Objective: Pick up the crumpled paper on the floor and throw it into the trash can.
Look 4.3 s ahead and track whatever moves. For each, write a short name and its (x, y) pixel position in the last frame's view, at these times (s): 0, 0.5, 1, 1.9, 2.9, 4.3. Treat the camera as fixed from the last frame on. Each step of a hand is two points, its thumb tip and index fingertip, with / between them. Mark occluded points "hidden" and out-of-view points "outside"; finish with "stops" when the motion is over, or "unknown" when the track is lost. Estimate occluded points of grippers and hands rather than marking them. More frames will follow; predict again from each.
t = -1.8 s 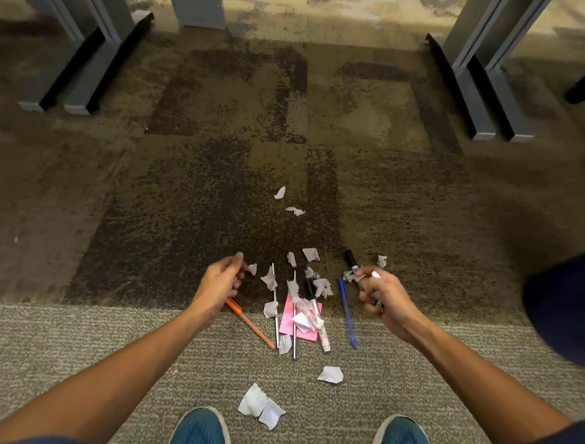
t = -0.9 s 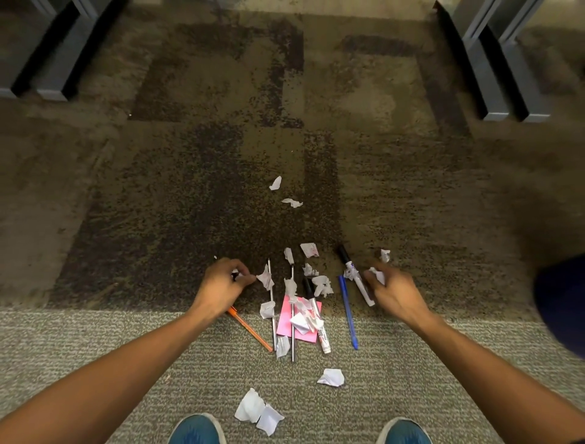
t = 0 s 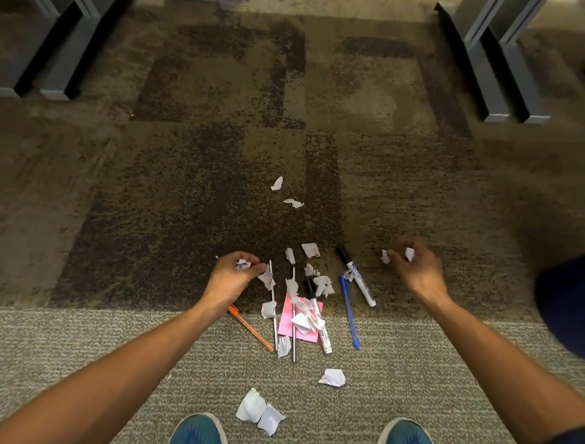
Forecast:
crumpled paper scraps: (242, 265) (258, 276) (246, 280) (256, 299) (266, 282) (267, 309)
crumpled paper scraps: (409, 255) (394, 262) (382, 256) (321, 252) (364, 258) (349, 296)
left hand: (266, 264)/(261, 263) (274, 283)/(262, 277) (260, 283)/(254, 285) (275, 317)/(267, 295) (285, 290)/(279, 288) (272, 306)/(285, 309)
right hand: (389, 248)/(394, 245) (383, 258)/(389, 262) (375, 262)/(362, 260) (304, 256)/(306, 235) (348, 257)/(343, 271) (342, 288)/(327, 288)

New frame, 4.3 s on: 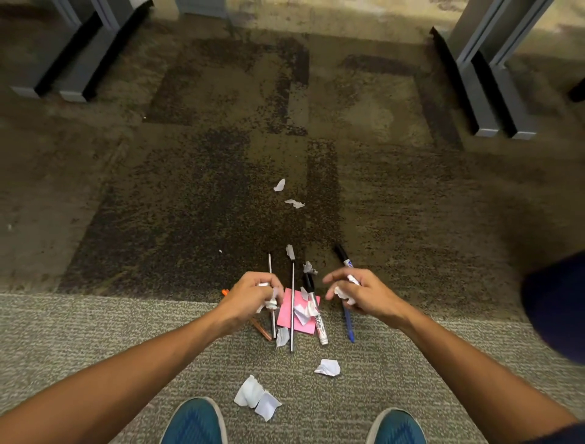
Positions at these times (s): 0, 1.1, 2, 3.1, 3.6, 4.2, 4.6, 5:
crumpled paper scraps: (268, 298) (277, 339) (297, 172) hidden hidden hidden hidden hidden
crumpled paper scraps: (346, 291) (303, 308) (517, 233) outside hidden hidden hidden hidden
large crumpled paper piece: (257, 397) (257, 397) (257, 397) (257, 397) (257, 397) (257, 397) (267, 401) (272, 391)
left hand: (273, 295)/(285, 298) (285, 345)/(283, 330) (310, 169)/(320, 167) outside (381, 221)/(383, 237) (286, 411)/(293, 391) (252, 421)/(279, 416) (273, 383)/(278, 382)
right hand: (339, 281)/(325, 281) (301, 314)/(311, 308) (500, 226)/(501, 227) outside (410, 256)/(404, 258) (322, 372)/(318, 351) (323, 386)/(314, 363) (331, 360)/(327, 367)

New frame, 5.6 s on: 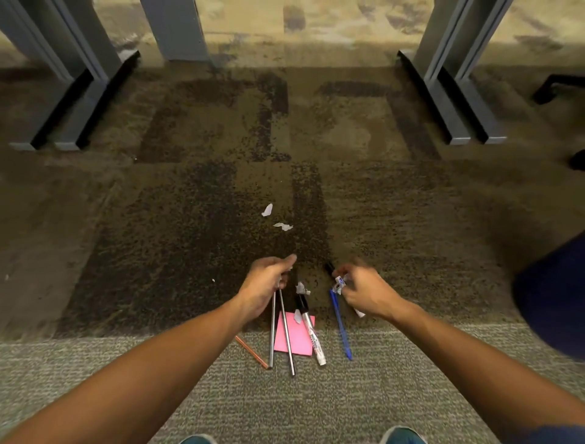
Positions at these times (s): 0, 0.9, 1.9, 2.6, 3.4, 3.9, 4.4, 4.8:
white crumpled paper piece: (340, 282) hidden hidden hidden hidden hidden (327, 271) (386, 252)
twisted paper scrap: (283, 226) (283, 226) (283, 226) (283, 226) (283, 226) (283, 225) (306, 222) hidden
left hand: (296, 259)/(293, 268) (287, 276)/(288, 271) (255, 227)/(268, 215) (270, 214)/(268, 212) (266, 221)/(278, 215) (288, 231)/(278, 221) (309, 224)/(310, 227) (357, 232)/(366, 232)
right hand: (344, 287)/(333, 275) (339, 286)/(330, 286) (308, 285)/(291, 268) (300, 281)/(301, 281) (304, 291)/(294, 295) (297, 310)/(299, 307) (322, 271)/(321, 275) (390, 241)/(381, 237)

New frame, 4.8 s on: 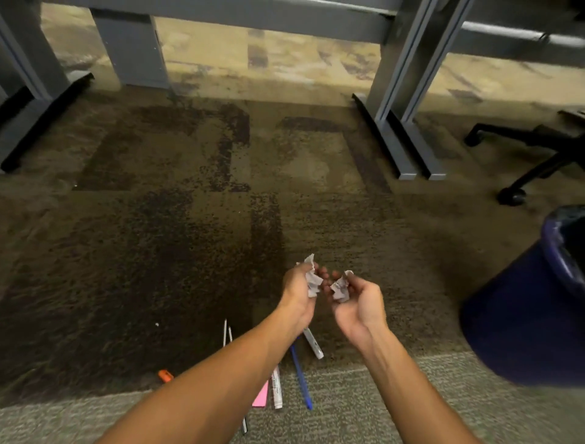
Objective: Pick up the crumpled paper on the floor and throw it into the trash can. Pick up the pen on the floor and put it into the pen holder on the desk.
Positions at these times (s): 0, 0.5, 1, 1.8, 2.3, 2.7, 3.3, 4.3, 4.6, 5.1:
black-capped marker with blue label: (312, 341) (312, 341) (312, 341) (312, 341) (312, 341) (312, 341) (300, 321) (274, 356) (275, 355) (294, 277)
black-capped white marker: (276, 385) (276, 385) (276, 385) (276, 385) (276, 385) (276, 385) (276, 385) (276, 385) (278, 371) (308, 288)
silver pencil: (225, 333) (225, 333) (225, 333) (225, 333) (225, 333) (225, 333) (225, 333) (224, 349) (227, 348) (240, 271)
silver pencil: (230, 336) (230, 336) (230, 336) (230, 336) (230, 336) (230, 336) (230, 336) (230, 336) (229, 384) (231, 275)
large crumpled paper piece: (313, 277) (487, 225) outside hidden hidden hidden hidden hidden hidden hidden
white crumpled paper piece: (341, 287) (515, 258) outside hidden hidden hidden hidden hidden hidden hidden
left hand: (313, 267)/(320, 268) (499, 218)/(512, 218) outside (345, 142)/(356, 172) (233, 241)/(235, 244) (194, 334)/(189, 334) (223, 362)/(217, 357) (251, 359)/(230, 364) (238, 361)/(229, 363) (242, 263)/(254, 263)
right hand: (344, 277)/(336, 273) (543, 242)/(532, 231) outside (410, 216)/(402, 204) (307, 276)/(302, 272) (301, 315)/(302, 310) (301, 327)/(305, 319) (262, 362)/(280, 349) (271, 361)/(282, 359) (286, 286)/(283, 286)

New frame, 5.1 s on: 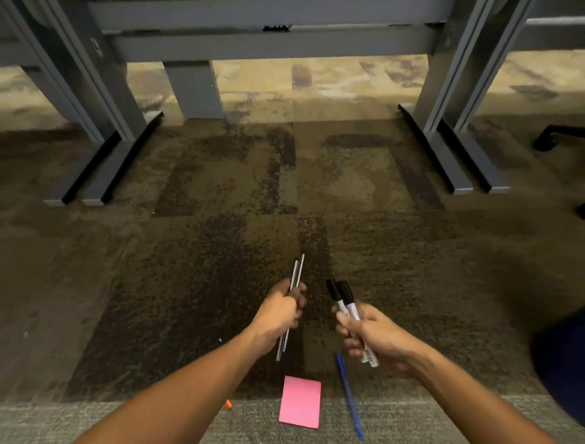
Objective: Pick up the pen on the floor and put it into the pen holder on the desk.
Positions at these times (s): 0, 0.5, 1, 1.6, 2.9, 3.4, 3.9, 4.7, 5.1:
black-capped marker with blue label: (344, 310) (413, 52) hidden hidden hidden outside hidden hidden hidden
black-capped white marker: (357, 322) (461, 38) hidden hidden hidden hidden hidden hidden hidden
silver pencil: (293, 302) (308, 94) hidden hidden hidden outside outside outside outside
silver pencil: (287, 309) (298, 104) hidden hidden hidden outside outside outside outside
left hand: (294, 291)/(305, 292) (307, 78)/(333, 67) unknown
right hand: (336, 316)/(333, 315) (399, 37)/(378, 95) unknown

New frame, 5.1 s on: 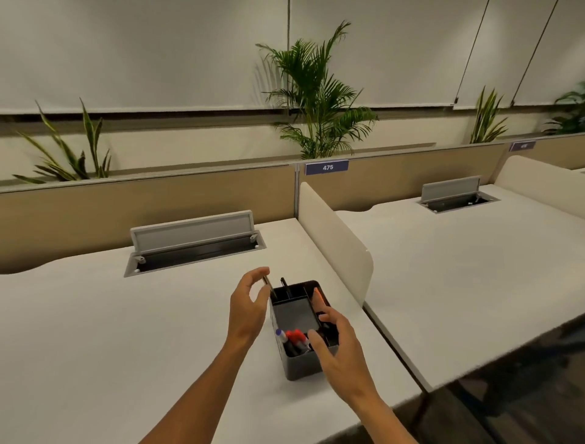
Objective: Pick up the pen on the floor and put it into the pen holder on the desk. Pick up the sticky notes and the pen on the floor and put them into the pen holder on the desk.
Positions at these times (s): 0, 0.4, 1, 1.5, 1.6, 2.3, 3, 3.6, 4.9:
left hand: (267, 285)/(268, 270) (256, 397)/(252, 373) outside unknown
right hand: (308, 332)/(321, 306) (295, 429)/(309, 375) outside unknown

